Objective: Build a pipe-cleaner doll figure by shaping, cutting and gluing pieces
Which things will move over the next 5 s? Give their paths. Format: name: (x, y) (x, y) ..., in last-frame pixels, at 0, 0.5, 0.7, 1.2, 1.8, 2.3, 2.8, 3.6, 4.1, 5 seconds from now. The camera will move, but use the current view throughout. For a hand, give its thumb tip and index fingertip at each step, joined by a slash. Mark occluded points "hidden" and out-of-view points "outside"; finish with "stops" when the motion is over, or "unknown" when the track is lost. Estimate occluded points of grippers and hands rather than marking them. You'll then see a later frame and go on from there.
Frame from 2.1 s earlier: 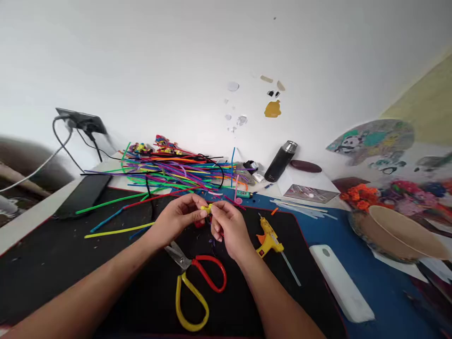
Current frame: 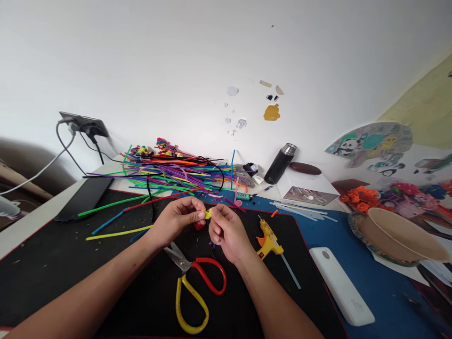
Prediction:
small coiled yellow pipe-cleaner piece: (208, 214) (207, 218) (208, 218) (208, 218) (207, 213) (207, 211) (207, 214) (208, 208) (208, 209) (220, 214)
left hand: (207, 214)/(203, 214) (208, 218)/(204, 218) (208, 220)/(205, 220) (208, 220)/(205, 220) (207, 213)/(204, 210) (205, 210)/(204, 211) (207, 213)/(206, 213) (206, 211)/(203, 212) (206, 213)/(203, 216) (176, 209)/(174, 218)
right hand: (212, 208)/(214, 217) (211, 209)/(213, 219) (211, 210)/(213, 220) (210, 210)/(213, 219) (213, 208)/(213, 216) (216, 204)/(214, 215) (211, 208)/(211, 213) (213, 204)/(212, 212) (207, 208)/(208, 215) (224, 209)/(223, 217)

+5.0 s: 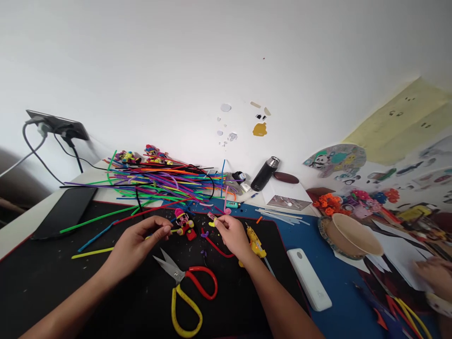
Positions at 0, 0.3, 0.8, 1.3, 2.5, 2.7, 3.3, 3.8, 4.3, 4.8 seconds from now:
long yellow pipe cleaner: (107, 250) (107, 250) (107, 250) (125, 243) (140, 220) (145, 231) (150, 247) (144, 253) (140, 272) (166, 261)
scissors with red and yellow handles: (183, 282) (183, 282) (183, 282) (183, 282) (183, 282) (183, 282) (184, 283) (184, 278) (189, 268) (188, 275)
left hand: (174, 227)/(170, 233) (170, 246)/(167, 252) (167, 262)/(168, 269) (159, 238)/(161, 238) (156, 217)/(151, 219) (168, 226)/(166, 228) (176, 241)/(173, 245) (168, 247)/(169, 253) (165, 264)/(166, 273) (185, 257)/(193, 255)
right hand: (215, 219)/(214, 226) (210, 223)/(208, 227) (212, 222)/(211, 226) (213, 221)/(212, 227) (204, 244)/(202, 253) (207, 244)/(204, 251) (184, 306)/(191, 276) (190, 300)/(192, 282) (189, 274)/(189, 270) (172, 293)/(173, 278)

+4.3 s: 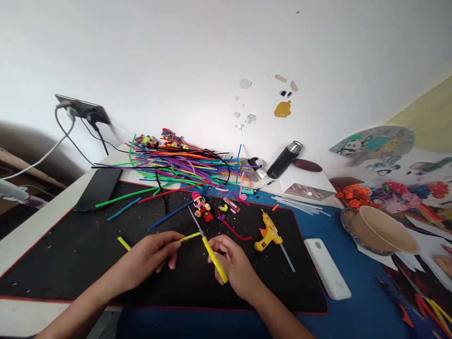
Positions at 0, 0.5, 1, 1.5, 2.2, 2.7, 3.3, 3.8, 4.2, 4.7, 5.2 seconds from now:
long yellow pipe cleaner: (164, 246) (186, 240) (188, 204) (189, 206) (187, 208) (188, 208) (188, 207) (190, 206) (171, 203) (206, 212) (183, 206)
scissors with red and yellow handles: (207, 247) (207, 253) (222, 247) (217, 247) (215, 250) (214, 248) (213, 246) (214, 243) (211, 253) (225, 253) (216, 255)
left hand: (186, 241)/(186, 248) (205, 237)/(211, 236) (190, 206)/(186, 216) (192, 210)/(185, 219) (189, 212)/(182, 222) (190, 211)/(182, 222) (190, 210)/(183, 220) (192, 211)/(185, 220) (193, 210)/(194, 211) (213, 213)/(208, 220) (206, 214)/(201, 219)
right hand: (207, 252)/(207, 249) (194, 267)/(193, 254) (212, 247)/(206, 246) (204, 251)/(203, 252) (201, 255)/(201, 254) (199, 252)/(200, 251) (196, 250)/(199, 248) (197, 248)/(201, 247) (203, 261)/(203, 259) (209, 260)/(208, 255) (208, 263)/(204, 258)

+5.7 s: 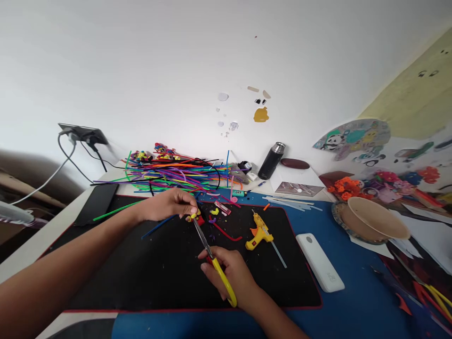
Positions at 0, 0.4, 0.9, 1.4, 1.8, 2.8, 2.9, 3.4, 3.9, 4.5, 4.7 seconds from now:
long yellow pipe cleaner: (193, 216) (192, 216) (172, 206) (198, 211) (191, 211) (193, 218) stops
scissors with red and yellow handles: (213, 260) (214, 253) (202, 258) (212, 255) (210, 252) (208, 259) stops
left hand: (200, 211)/(194, 219) (192, 218)/(192, 223) (194, 215)/(191, 223) (200, 206)/(195, 215) (192, 211)/(188, 215) (202, 214)/(193, 221) (201, 215)/(191, 222) (190, 223)/(188, 228) unknown
right hand: (197, 268)/(197, 263) (198, 257)/(199, 255) (192, 267)/(192, 263) (196, 257)/(196, 256) (195, 257)/(195, 256) (192, 265)/(192, 261) stops

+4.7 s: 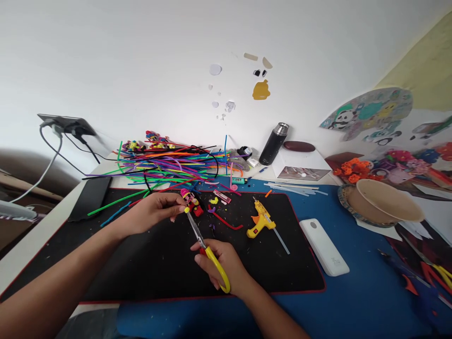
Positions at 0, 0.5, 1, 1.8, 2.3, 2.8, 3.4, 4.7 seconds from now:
left hand: (191, 207)/(186, 214) (190, 214)/(191, 214) (186, 212)/(188, 212) (188, 209)/(191, 207) (183, 210)/(186, 210) unknown

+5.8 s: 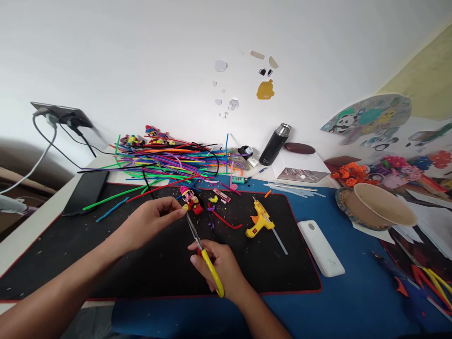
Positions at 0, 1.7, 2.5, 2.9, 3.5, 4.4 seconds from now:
long yellow pipe cleaner: (184, 208) hidden (168, 192) (178, 196) (194, 202) (193, 201)
scissors with red and yellow handles: (202, 250) (195, 277) (182, 243) stops
right hand: (187, 257)/(187, 252) (183, 291)/(172, 290) (182, 248)/(182, 240) (192, 194)/(190, 196) (195, 204)/(193, 202) (198, 203)/(195, 199)

